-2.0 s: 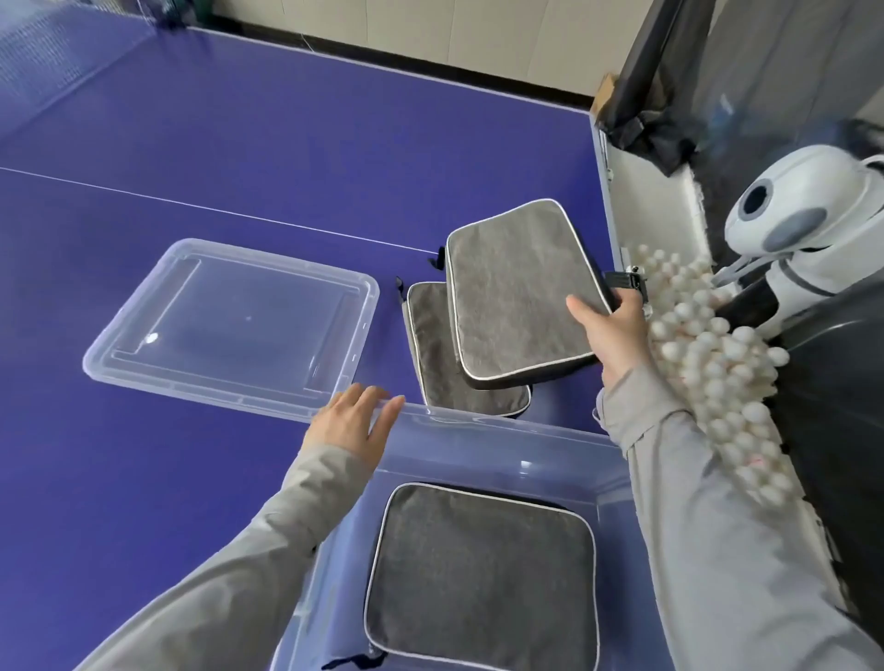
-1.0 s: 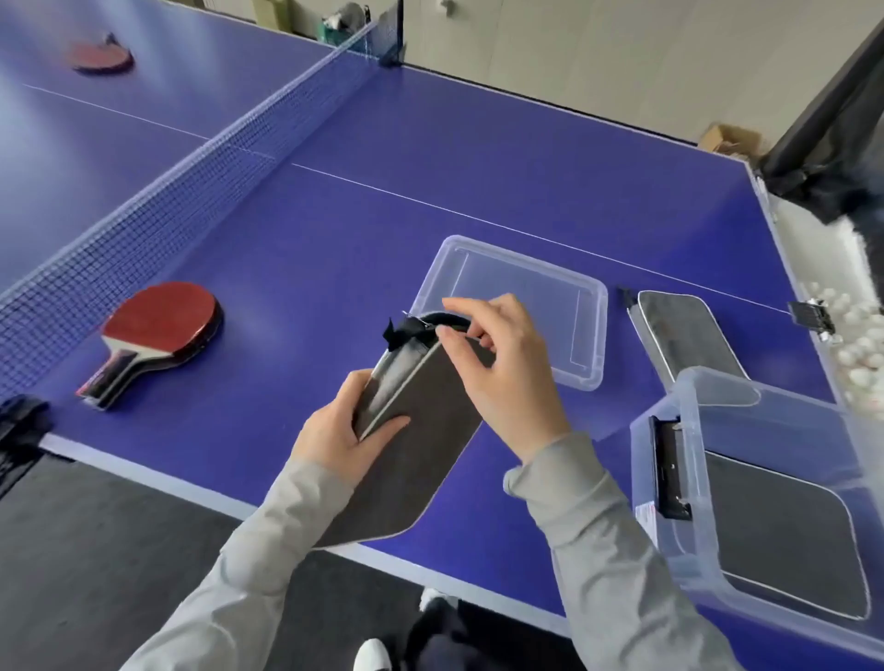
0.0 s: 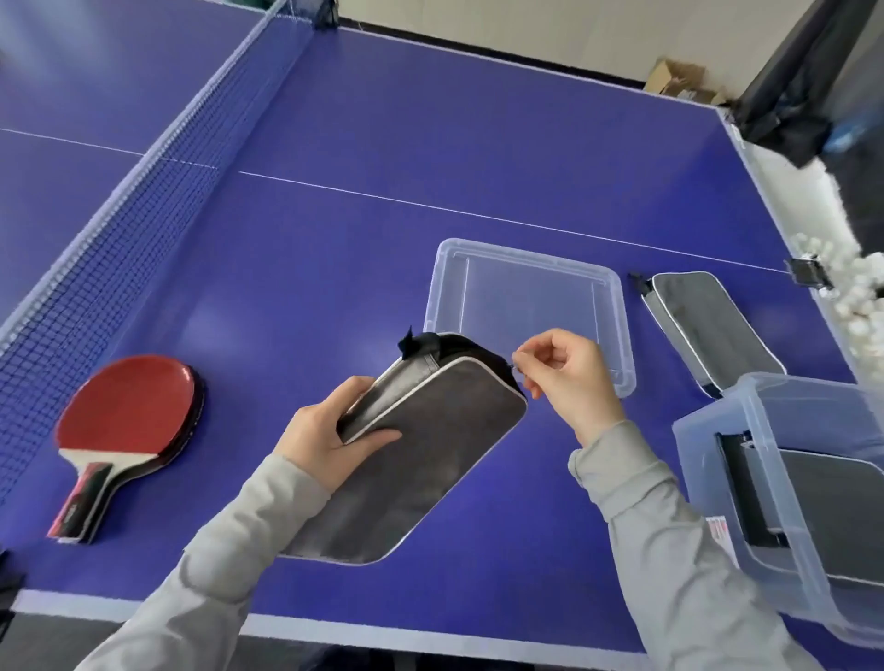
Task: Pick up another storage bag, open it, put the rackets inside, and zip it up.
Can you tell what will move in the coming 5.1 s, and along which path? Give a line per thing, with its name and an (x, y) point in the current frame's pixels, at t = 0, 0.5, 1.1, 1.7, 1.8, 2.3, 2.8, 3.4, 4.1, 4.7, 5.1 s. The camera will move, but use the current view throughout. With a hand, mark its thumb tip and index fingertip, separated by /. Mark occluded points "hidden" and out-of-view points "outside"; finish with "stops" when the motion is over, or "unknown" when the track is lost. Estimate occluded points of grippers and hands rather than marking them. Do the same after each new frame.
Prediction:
gray zippered racket bag: (407, 457) (325, 448) (350, 384) (369, 381) (374, 388) (404, 430) (435, 444) (414, 478) (409, 470) stops
left hand: (399, 434)/(384, 396) (294, 372)/(297, 349) (297, 341)/(274, 346) (316, 363)/(290, 382) (318, 369)/(294, 390) (343, 387)/(337, 390) (412, 421)/(372, 387) (279, 480)/(280, 446) (374, 499)/(346, 438) (294, 499)/(280, 453) (130, 497)/(63, 478)
right hand: (520, 359)/(520, 358) (478, 365)/(476, 370) (462, 482)/(461, 486) (388, 510)/(387, 518) (379, 509)/(378, 520) (525, 448)/(506, 437) (476, 463)/(479, 439) (542, 502)/(543, 473) (453, 498)/(478, 451) (453, 496)/(479, 452) (474, 523)/(500, 482)

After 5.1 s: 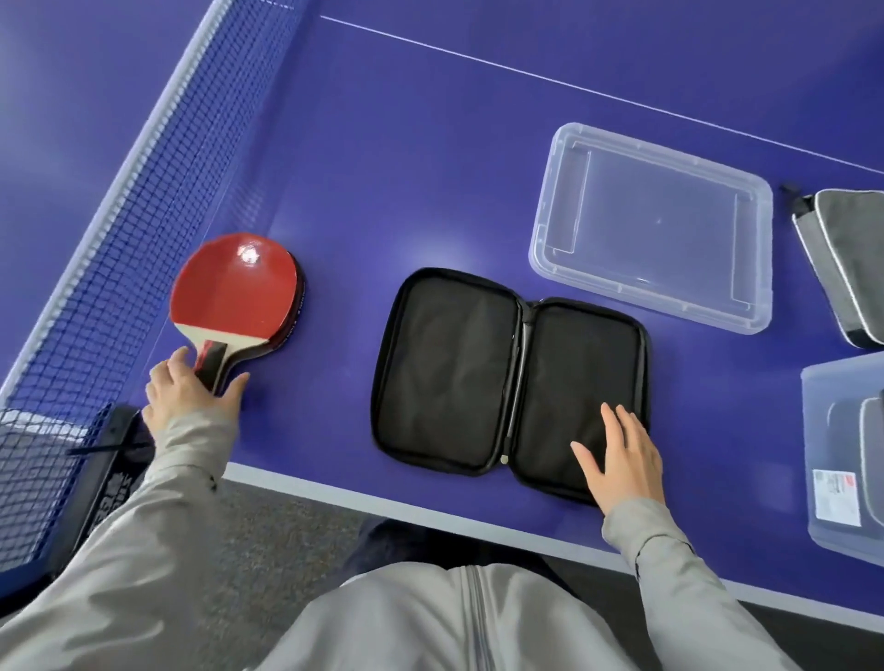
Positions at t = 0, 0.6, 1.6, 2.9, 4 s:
gray zippered racket bag: (511, 385) (511, 385) (511, 385) (511, 385) (613, 401)
stack of red table tennis rackets: (236, 303) (233, 302) (572, 360) (581, 375) hidden
left hand: (246, 378)/(184, 354) (232, 373)/(214, 374) (563, 429)/(550, 439) (446, 417)/(396, 397) (652, 525)/(652, 467)
right hand: (579, 443)/(609, 407) (581, 453)/(611, 422) (620, 466)/(645, 429) (645, 477)/(674, 444) (662, 415)/(670, 404)

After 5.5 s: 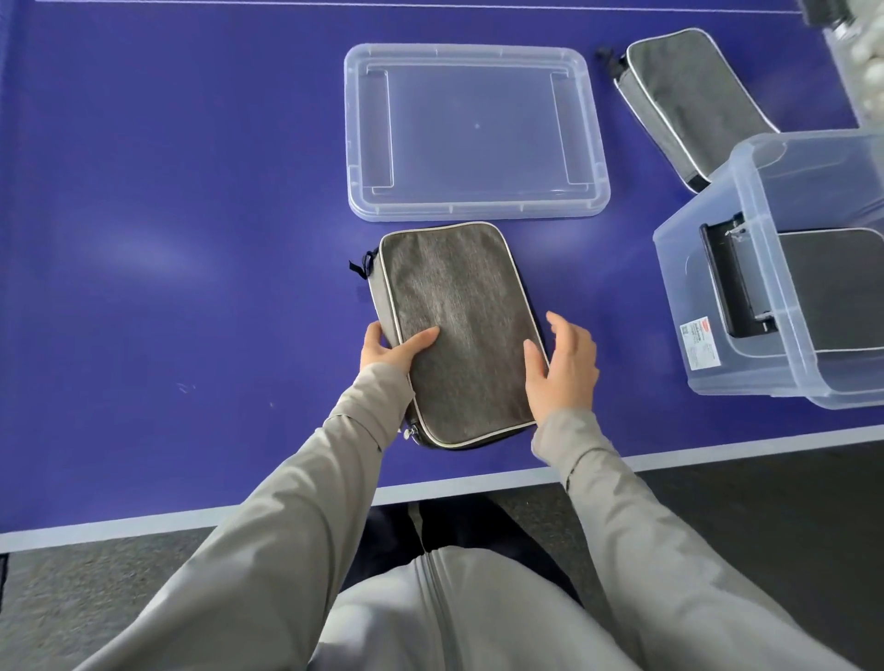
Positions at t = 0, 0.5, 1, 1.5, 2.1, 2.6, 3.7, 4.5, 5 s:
gray zippered racket bag: (456, 332) (461, 294) (449, 288) (433, 297) (412, 317) (404, 353) (325, 365) (234, 253) (253, 256)
left hand: (436, 329)/(406, 327) (443, 296)/(410, 320) (432, 292)/(400, 318) (412, 302)/(381, 320) (374, 333)/(352, 308) (360, 368)/(353, 306) (322, 368)/(326, 302) (210, 282)/(195, 274) (234, 308)/(230, 298)
right hand: (531, 342)/(548, 318) (469, 408)/(500, 414) (499, 397)/(504, 415) (543, 369)/(555, 388) (525, 329)/(534, 331) (541, 260)/(543, 252) (419, 236)/(408, 230) (371, 309)/(400, 289) (350, 288)/(394, 270)

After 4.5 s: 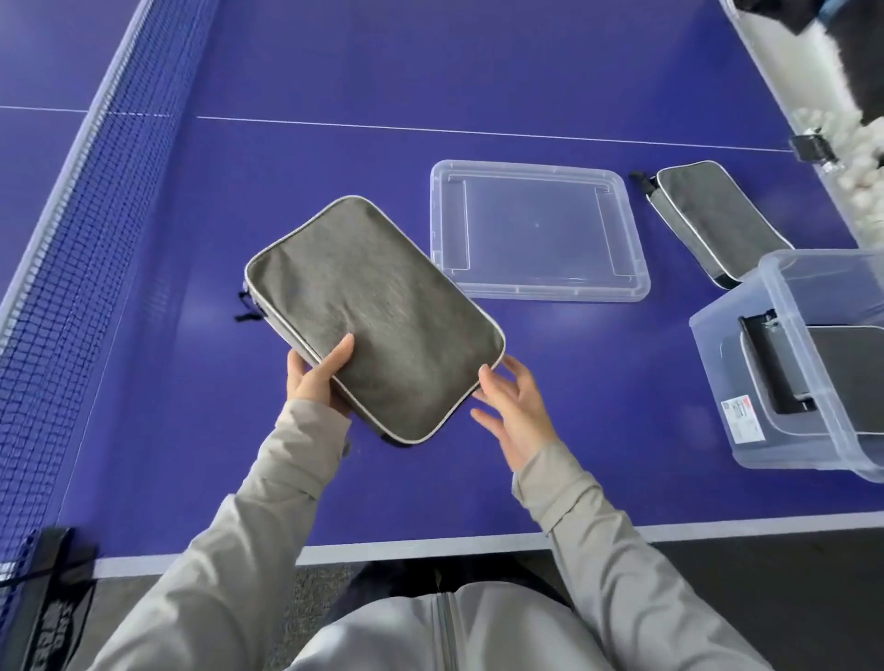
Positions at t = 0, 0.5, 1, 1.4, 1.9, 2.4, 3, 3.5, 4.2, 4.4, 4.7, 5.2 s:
gray zippered racket bag: (374, 320) (391, 322) (430, 347) (488, 377) (714, 438) outside outside outside (880, 369) (881, 370) outside outside
left hand: (355, 341)/(335, 334) (371, 363)/(359, 354) (302, 310)/(320, 310) (392, 380)/(382, 335) (573, 413)/(556, 360) (856, 464)/(844, 408) outside (824, 380)/(781, 340) (808, 381)/(761, 347) (809, 382)/(759, 346) (833, 376)/(778, 337) outside/(865, 285)
right hand: (478, 370)/(493, 355) (468, 352)/(495, 339) (538, 361)/(536, 343) (591, 377)/(593, 361) (843, 451)/(858, 426) outside outside outside outside outside outside outside

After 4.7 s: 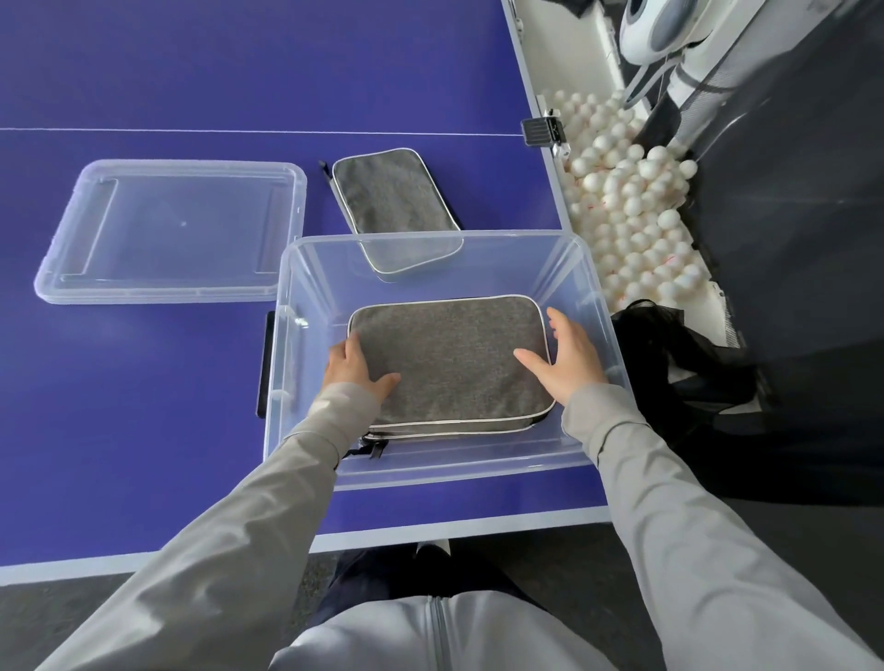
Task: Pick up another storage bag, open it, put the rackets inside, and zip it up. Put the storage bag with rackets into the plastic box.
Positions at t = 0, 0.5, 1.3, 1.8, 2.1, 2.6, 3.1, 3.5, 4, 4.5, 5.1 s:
left hand: (397, 372)/(356, 332) (382, 322)/(317, 271) (51, 537)/outside outside outside outside outside outside outside outside outside
right hand: (516, 351)/(548, 310) (453, 294)/(475, 248) (85, 466)/(89, 408) outside/(52, 647) outside outside outside outside outside outside outside

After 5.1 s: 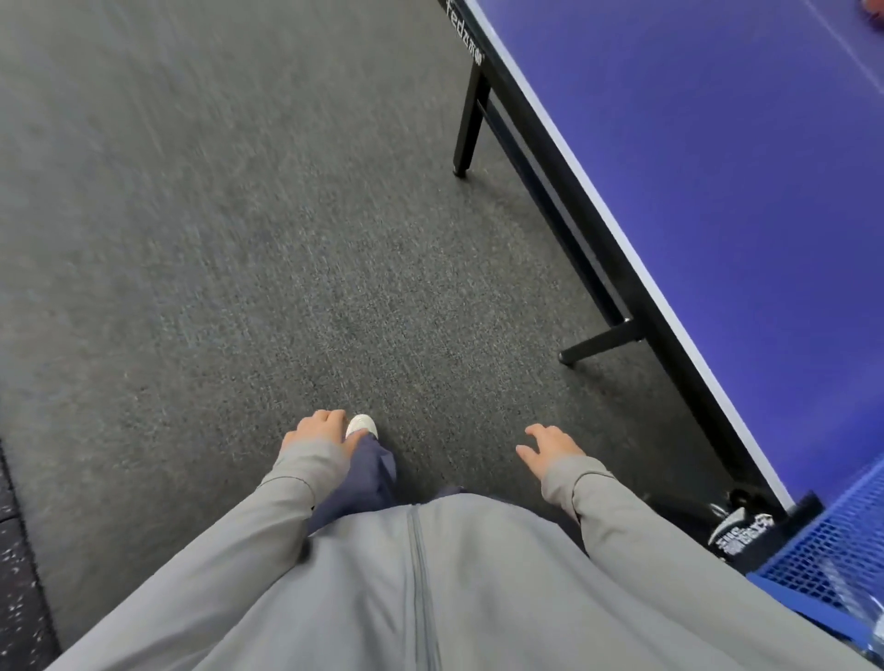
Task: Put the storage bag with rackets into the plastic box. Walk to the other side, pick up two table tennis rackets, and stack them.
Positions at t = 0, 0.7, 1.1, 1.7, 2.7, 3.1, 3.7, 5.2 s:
left hand: (360, 426)/(341, 415) (290, 264)/(274, 265) (286, 120)/(270, 120) outside outside outside outside outside
right hand: (518, 444)/(526, 431) (439, 269)/(451, 268) (417, 137)/(427, 141) outside/(348, 11) outside outside outside outside

